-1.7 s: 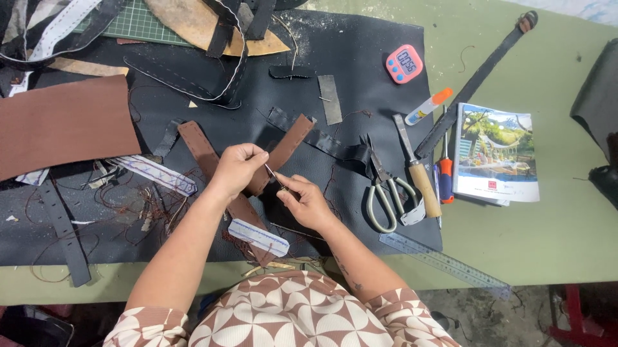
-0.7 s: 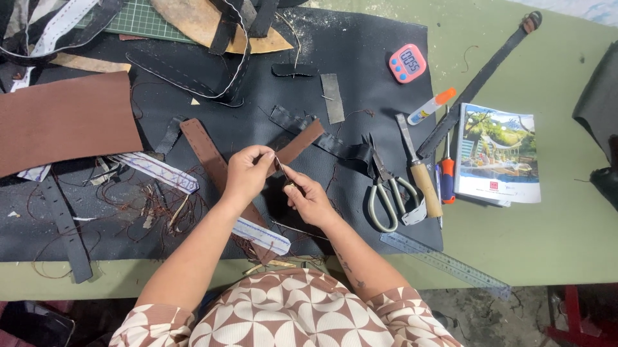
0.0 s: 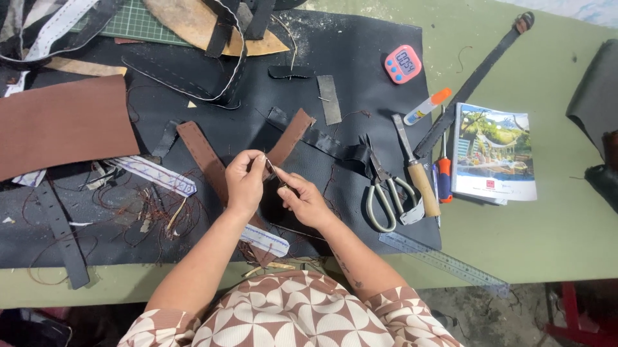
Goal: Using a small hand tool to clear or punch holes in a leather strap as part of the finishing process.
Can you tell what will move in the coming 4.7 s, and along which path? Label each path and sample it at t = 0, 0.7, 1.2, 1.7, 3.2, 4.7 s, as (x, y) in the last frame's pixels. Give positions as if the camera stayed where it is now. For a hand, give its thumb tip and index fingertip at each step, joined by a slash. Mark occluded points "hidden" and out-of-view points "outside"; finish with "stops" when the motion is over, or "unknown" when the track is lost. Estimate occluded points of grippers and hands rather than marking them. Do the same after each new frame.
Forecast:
brown leather strap with dark backing: (285, 145) (282, 149) (284, 149) (285, 159) (288, 163) (276, 180)
awl with pale wooden handle: (281, 183) (281, 187) (291, 182) (287, 185) hidden (313, 180)
left hand: (262, 157)/(268, 156) (265, 160)/(267, 162) (270, 163)/(273, 160) (265, 164)/(273, 164) (272, 168)/(277, 170) (244, 191)/(247, 199)
right hand: (282, 189)/(277, 169) (279, 194)/(276, 174) (284, 187)/(285, 173) (290, 188)/(282, 178) (321, 166)/(314, 161) (296, 188)/(300, 175)

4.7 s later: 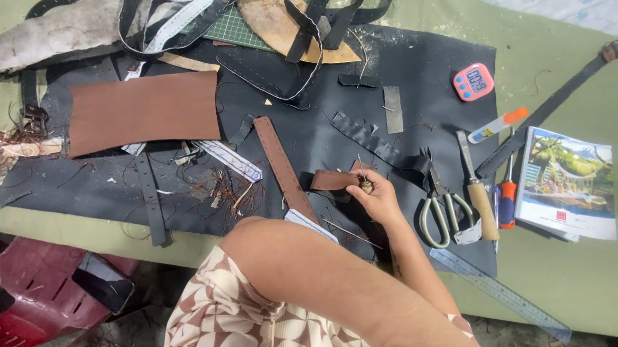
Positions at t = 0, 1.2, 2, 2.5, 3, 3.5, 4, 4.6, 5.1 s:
brown leather strap with dark backing: (330, 180) (333, 173) (340, 155) (336, 161) (336, 162) (346, 163) (350, 171) (357, 161) (359, 159)
awl with pale wooden handle: (366, 184) (365, 183) (360, 176) (373, 175) (381, 181) (381, 180) (375, 179) (380, 180) (381, 179)
left hand: (312, 179)/(312, 187) (439, 317)/(417, 303) (348, 161)/(346, 163) (326, 147)/(328, 137) (322, 149)/(319, 139) (347, 166)/(349, 160) (347, 170)/(342, 157) (347, 171)/(347, 173) (351, 169)/(351, 165)
right hand: (348, 190)/(353, 178) (347, 183)/(355, 177) (341, 175)/(347, 165) (356, 169)/(358, 164) (361, 176)/(366, 168) (361, 172)/(374, 151) (362, 174)/(362, 164) (364, 170)/(366, 163) (365, 169)/(366, 164)

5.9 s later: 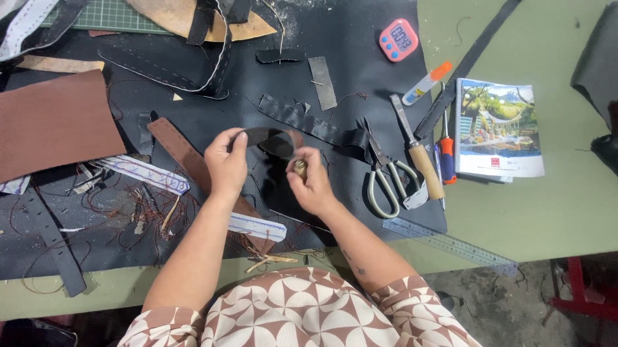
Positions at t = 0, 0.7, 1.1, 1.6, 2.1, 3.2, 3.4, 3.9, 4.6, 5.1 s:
brown leather strap with dark backing: (272, 137) (280, 138) (280, 136) (282, 136) (280, 136) (281, 135) (283, 136) (285, 142) (283, 146) (282, 148)
awl with pale wooden handle: (300, 168) (278, 168) (278, 169) (279, 167) (280, 168) (280, 167) (279, 165) (282, 168) (275, 170) (280, 184)
left hand: (240, 135)/(245, 129) (253, 137)/(257, 132) (254, 139)/(259, 134) (255, 140)/(260, 135) (254, 140)/(259, 134) (260, 140)/(261, 136) (261, 138)/(262, 138) (264, 136)/(266, 134) (257, 140)/(262, 143) (256, 140)/(260, 143)
right hand: (290, 172)/(296, 154) (281, 175)/(275, 154) (281, 174)/(276, 153) (282, 173)/(275, 153) (282, 174)/(276, 155) (284, 173)/(276, 155) (282, 174)/(277, 155) (283, 172)/(277, 154) (275, 171)/(268, 156) (272, 171)/(265, 155)

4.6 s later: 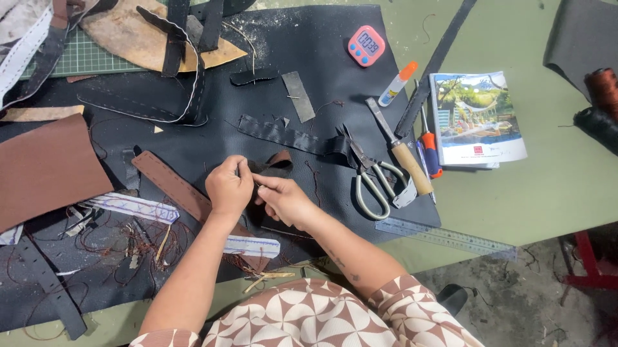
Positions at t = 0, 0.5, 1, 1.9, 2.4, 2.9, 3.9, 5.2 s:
brown leather strap with dark backing: (267, 164) (266, 166) (265, 165) (257, 153) (255, 150) (255, 147) (255, 152) (266, 154)
awl with pale wooden handle: (262, 189) (267, 201) (260, 189) (265, 183) (266, 185) (262, 184) (259, 188) (250, 188)
left hand: (240, 161)/(246, 164) (239, 162)/(244, 164) (240, 160)/(243, 159) (234, 165)/(237, 158) (231, 164)/(235, 156) (227, 163)/(233, 156) (225, 160)/(228, 161) (225, 163)/(229, 165)

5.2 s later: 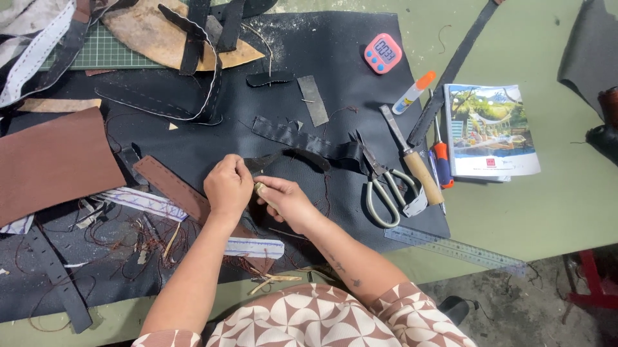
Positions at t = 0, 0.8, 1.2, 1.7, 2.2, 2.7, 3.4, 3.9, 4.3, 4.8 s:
brown leather strap with dark backing: (278, 156) (279, 157) (279, 155) (277, 154) (269, 136) (270, 135) (266, 136) (267, 132) (266, 135) (272, 135)
left hand: (238, 163)/(241, 165) (240, 164)/(241, 166) (238, 164)/(241, 165) (237, 162)/(240, 161) (236, 159)/(234, 157) (229, 158)/(236, 157) (236, 158)/(234, 148) (244, 154)/(239, 145) (240, 159)/(235, 154) (244, 158)/(241, 159)
right hand: (261, 189)/(256, 179) (258, 195)/(253, 179) (261, 189)/(253, 177) (262, 187)/(252, 178) (267, 185)/(262, 171) (263, 185)/(265, 166) (262, 187)/(264, 172) (264, 189)/(264, 172) (266, 192)/(262, 173) (264, 197)/(256, 177)

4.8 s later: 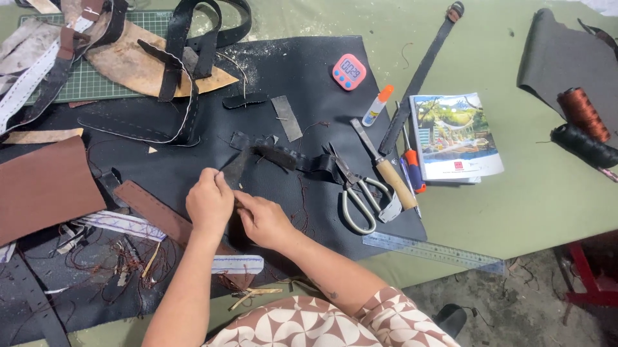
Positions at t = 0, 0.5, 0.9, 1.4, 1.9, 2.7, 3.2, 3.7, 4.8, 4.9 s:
brown leather strap with dark backing: (246, 152) (245, 153) (244, 155) (251, 154) (249, 148) (250, 151) (247, 153) (227, 162) (240, 172) (243, 176)
awl with pale wooden handle: (238, 202) (237, 204) (234, 198) (243, 202) (249, 195) (247, 197) (251, 209) (248, 189) (274, 186) (277, 186)
left hand: (219, 176)/(218, 177) (220, 176)/(221, 178) (222, 178)/(223, 179) (229, 178)/(232, 178) (222, 185)/(223, 177) (225, 177)/(229, 179) (216, 173)/(220, 176) (195, 171)/(201, 175) (225, 178)/(227, 166) (227, 179)/(232, 163)
right hand: (238, 211)/(230, 192) (238, 206)/(228, 191) (235, 202)/(228, 184) (239, 206)/(236, 194) (245, 198)/(242, 189) (243, 198)/(237, 181) (249, 198)/(231, 188) (256, 205)/(246, 182) (264, 200)/(260, 191) (269, 201)/(263, 191)

